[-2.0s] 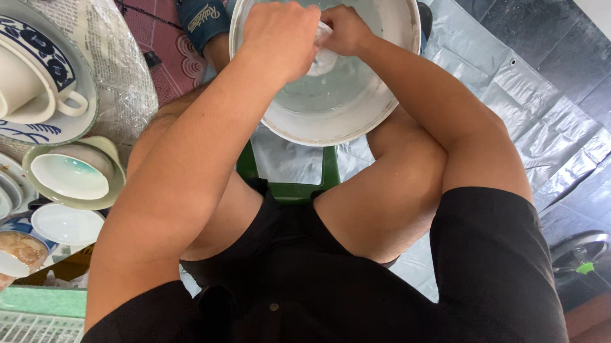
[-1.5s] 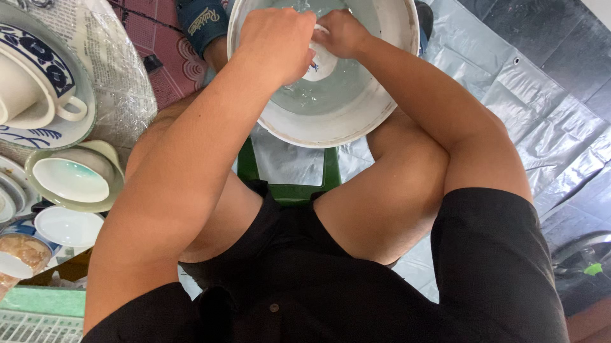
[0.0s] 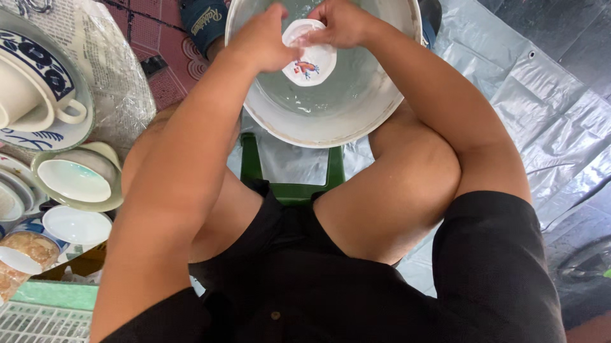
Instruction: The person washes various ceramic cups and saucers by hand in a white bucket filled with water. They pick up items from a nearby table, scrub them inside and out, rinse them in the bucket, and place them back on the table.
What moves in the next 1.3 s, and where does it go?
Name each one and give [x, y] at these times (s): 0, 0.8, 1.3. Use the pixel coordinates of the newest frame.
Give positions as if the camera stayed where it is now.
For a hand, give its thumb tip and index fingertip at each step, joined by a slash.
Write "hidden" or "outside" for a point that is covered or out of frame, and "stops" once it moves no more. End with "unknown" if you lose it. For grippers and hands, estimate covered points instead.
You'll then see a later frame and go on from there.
small white saucer with red and blue motif: [309, 52] [304, 47] [306, 17]
left hand: [301, 51]/[285, 14] [296, 60]/[285, 43] [271, 54]/[275, 32]
right hand: [304, 42]/[306, 35] [296, 42]/[295, 34] [324, 11]/[329, 13]

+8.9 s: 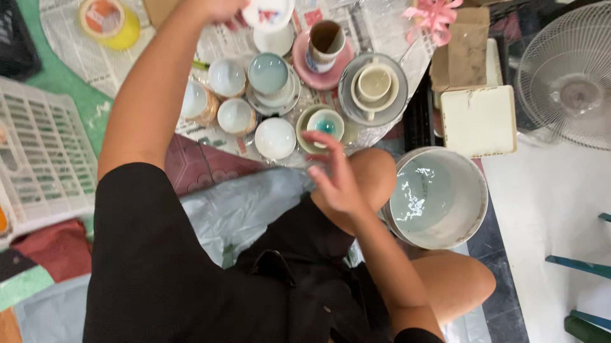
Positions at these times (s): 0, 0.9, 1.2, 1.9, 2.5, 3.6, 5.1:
small white saucer with red and blue motif: [268, 10] [274, 30] [279, 25] [279, 25] [279, 25] hidden hidden
small white bowl with dark rim: hidden outside outside outside outside [456, 188] [430, 168]
left hand: [249, 11]/[248, 24] [263, 31]/[248, 41] outside outside outside [487, 177]/[502, 176] [436, 172]/[450, 157]
right hand: [310, 169]/[315, 134] [270, 170]/[276, 131] [298, 153]/[311, 119] [317, 141]/[325, 115] [301, 142]/[309, 117] [473, 190]/[476, 187] [450, 172]/[450, 163]

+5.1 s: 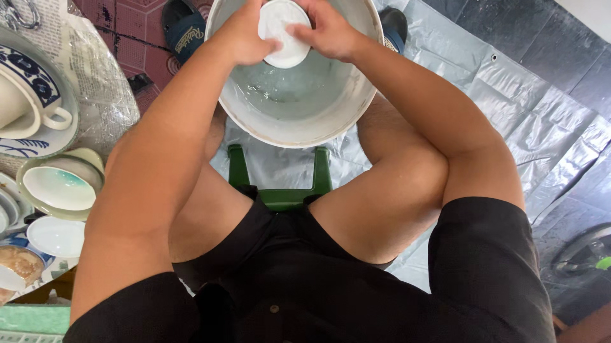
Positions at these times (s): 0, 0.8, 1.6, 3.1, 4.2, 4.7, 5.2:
small white bowl with dark rim: [284, 33] [282, 25] [286, 38] [289, 52] [291, 32] [291, 26] [304, 27]
left hand: [282, 44]/[274, 2] [261, 63]/[258, 34] [289, 33]/[272, 2] [273, 65]/[254, 42] [293, 32]/[286, 14] [281, 45]/[276, 25] [262, 44]/[265, 13]
right hand: [287, 29]/[279, 14] [292, 15]/[294, 10] [284, 11]/[284, 7] [294, 37]/[289, 30] [300, 20]/[302, 21] unknown

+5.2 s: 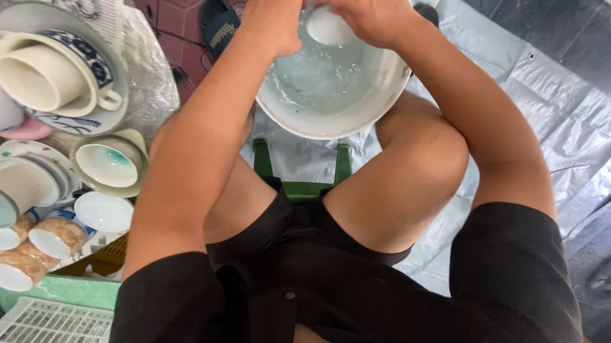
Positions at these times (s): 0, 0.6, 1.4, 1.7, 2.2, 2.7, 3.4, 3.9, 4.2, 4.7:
small white bowl with dark rim: [331, 25] [334, 39] [334, 16] [314, 21] [104, 66] outside [26, 159] [23, 161] outside outside
left hand: [291, 42]/[296, 14] [308, 33]/outside [332, 54]/outside [319, 61]/outside [167, 83]/[102, 24] [14, 154]/outside [65, 172]/[14, 132] [54, 171]/[2, 127] outside outside
right hand: [338, 16]/[331, 12] [340, 18]/[335, 6] outside outside [277, 34]/[267, 12] [144, 233]/[126, 212] [145, 259]/[119, 251] [153, 237]/[130, 219] [160, 225]/[134, 203] [221, 194]/[206, 156]

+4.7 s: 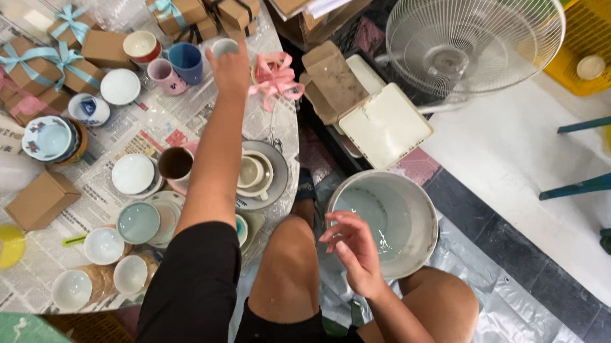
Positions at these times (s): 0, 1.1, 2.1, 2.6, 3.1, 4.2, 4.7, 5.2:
white cup with black lettering: [225, 52] [409, 183] [378, 176] [391, 182] [389, 177] [358, 189] [388, 180] [393, 178]
left hand: [237, 59]/[238, 43] [399, 188]/[414, 171] [370, 176]/[372, 160] [373, 203]/[391, 162] [371, 193]/[386, 166] [345, 203]/[346, 176] [374, 190]/[379, 172] [375, 192]/[380, 170]
right hand: [338, 245]/[337, 218] [396, 202]/[401, 167] [377, 192]/[374, 164] [386, 202]/[385, 168] [393, 205]/[405, 170] [391, 182]/[394, 177] unknown

